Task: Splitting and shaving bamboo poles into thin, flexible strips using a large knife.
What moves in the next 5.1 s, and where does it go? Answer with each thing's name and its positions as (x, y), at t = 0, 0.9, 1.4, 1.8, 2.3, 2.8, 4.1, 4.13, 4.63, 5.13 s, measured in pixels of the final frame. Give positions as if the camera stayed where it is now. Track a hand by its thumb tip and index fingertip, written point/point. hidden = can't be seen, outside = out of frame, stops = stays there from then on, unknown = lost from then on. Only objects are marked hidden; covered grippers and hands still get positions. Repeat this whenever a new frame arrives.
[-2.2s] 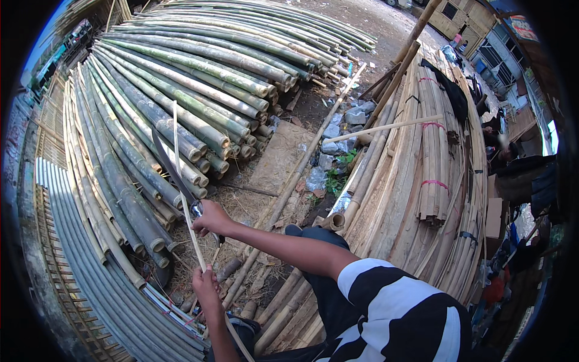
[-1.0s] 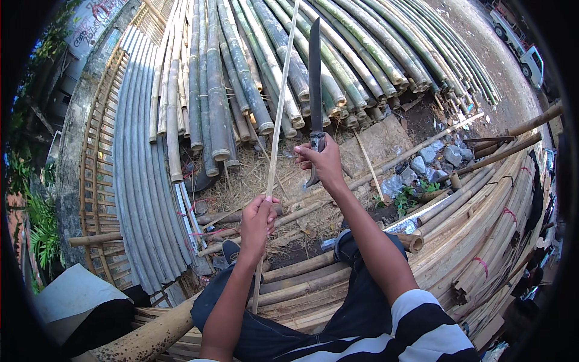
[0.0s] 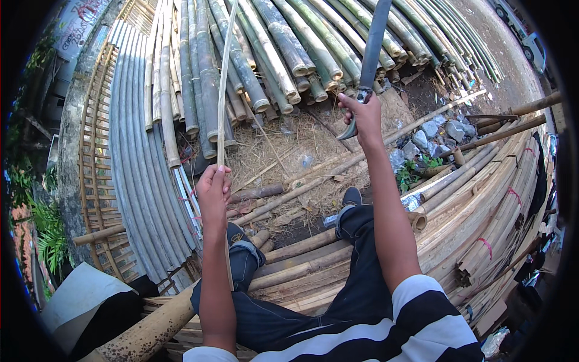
large machete knife: (371, 59) (236, 103) (225, 116) (208, 145) (269, 77) (216, 136) (335, 80) (341, 75) (227, 116) (291, 65)
long thin bamboo strip: (221, 145) (237, 144) (229, 132) (246, 135) (261, 147) (252, 136) (266, 167) (263, 167) (236, 141) (275, 158)
left hand: (221, 166)/(229, 172) (237, 173)/(248, 182) (220, 168)/(234, 173) (235, 173)/(247, 185) (248, 182)/(258, 197) (243, 182)/(250, 194) (255, 199)/(252, 205) (255, 197)/(251, 204) (238, 175)/(245, 189) (267, 194)/(266, 204)
right hand: (341, 94)/(353, 97) (275, 150)/(292, 146) (280, 154)/(290, 148) (273, 166)/(283, 158) (300, 129)/(311, 131) (280, 157)/(289, 151) (337, 124)/(342, 133) (340, 121)/(345, 130) (285, 154)/(296, 149) (308, 123)/(320, 124)

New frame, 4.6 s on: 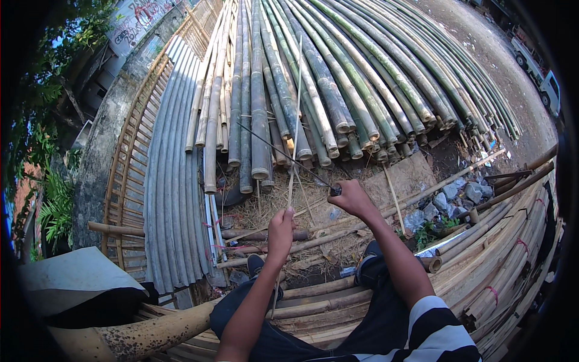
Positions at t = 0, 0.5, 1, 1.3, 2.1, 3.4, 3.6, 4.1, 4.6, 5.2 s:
large machete knife: (288, 157) (346, 123) (276, 161) (310, 132) (285, 146) (240, 217) (296, 163) (250, 205) (247, 205) (224, 258)
long thin bamboo strip: (292, 179) (325, 199) (298, 205) (285, 216) (259, 221) (254, 238) (254, 242) (260, 244) (253, 253) (260, 236)
left hand: (288, 209)/(291, 222) (314, 228)/(309, 237) (287, 238)/(281, 245) (269, 263)/(262, 269) (245, 284)/(247, 297) (249, 279)/(254, 289) (245, 294)/(249, 305) (252, 298)/(255, 310) (250, 313)/(255, 325) (251, 292)/(254, 304)
right hand: (332, 198)/(340, 195) (354, 175)/(362, 177) (326, 196)/(334, 192) (345, 180)/(351, 179) (321, 196)/(328, 195) (295, 232)/(300, 227) (320, 203)/(326, 203) (302, 227)/(306, 223) (302, 226)/(307, 223) (289, 249)/(293, 242)

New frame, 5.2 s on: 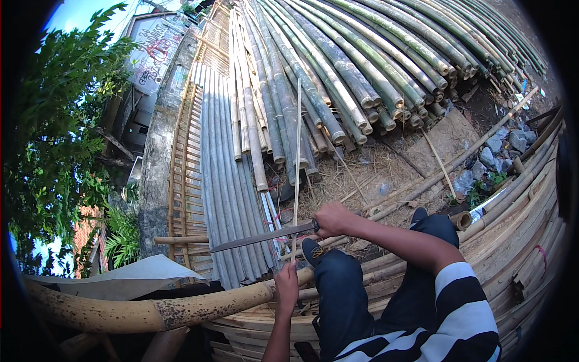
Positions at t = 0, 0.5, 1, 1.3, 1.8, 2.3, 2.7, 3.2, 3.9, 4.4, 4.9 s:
large machete knife: (267, 236) (270, 218) (305, 144) (291, 135) (255, 176) (282, 137) (293, 162) (310, 155) (296, 167) (299, 166) (303, 157)
long thin bamboo strip: (296, 213) (291, 226) (305, 228) (320, 223) (301, 254) (312, 199) (319, 206) (328, 218) (324, 211) (326, 209) (317, 215)
left hand: (292, 263)/(296, 276) (293, 272)/(298, 286) (297, 287)/(301, 299) (308, 291)/(312, 303) (298, 280)/(306, 271) (304, 209)/(309, 221) (311, 190)/(316, 201) (321, 205)/(329, 218) (320, 201)/(327, 212) (322, 199)/(329, 210) (318, 204)/(323, 216)
right hand: (324, 221)/(328, 214) (326, 217)/(330, 210) (342, 181)/(349, 180) (323, 188)/(327, 185) (301, 235)/(299, 226) (333, 182)/(338, 172) (330, 180)/(352, 184) (339, 176)/(356, 182) (335, 177)/(353, 184) stops

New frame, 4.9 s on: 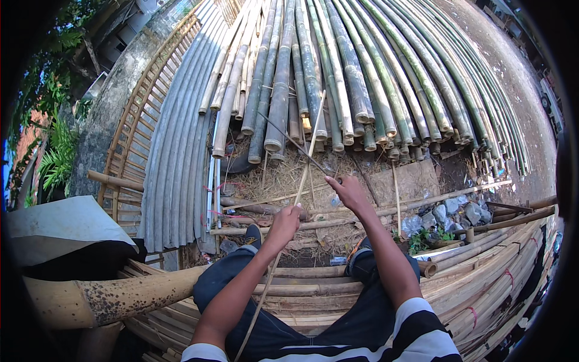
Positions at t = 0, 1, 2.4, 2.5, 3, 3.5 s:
large machete knife: (297, 146) (318, 137) (274, 160) (263, 171) (271, 170) (307, 135)
long thin bamboo strip: (291, 215) (303, 212) (286, 199) (287, 201) (295, 198) (296, 205)
left hand: (297, 204)/(297, 218) (302, 216)/(297, 225) (291, 202)/(288, 212) (289, 203)/(286, 211) (295, 201)/(291, 209) (296, 209)/(293, 219)
right hand: (326, 178)/(339, 193) (334, 171)/(346, 190) (314, 184)/(330, 198) (305, 193)/(322, 198) (310, 192)/(327, 189) (331, 172)/(344, 182)

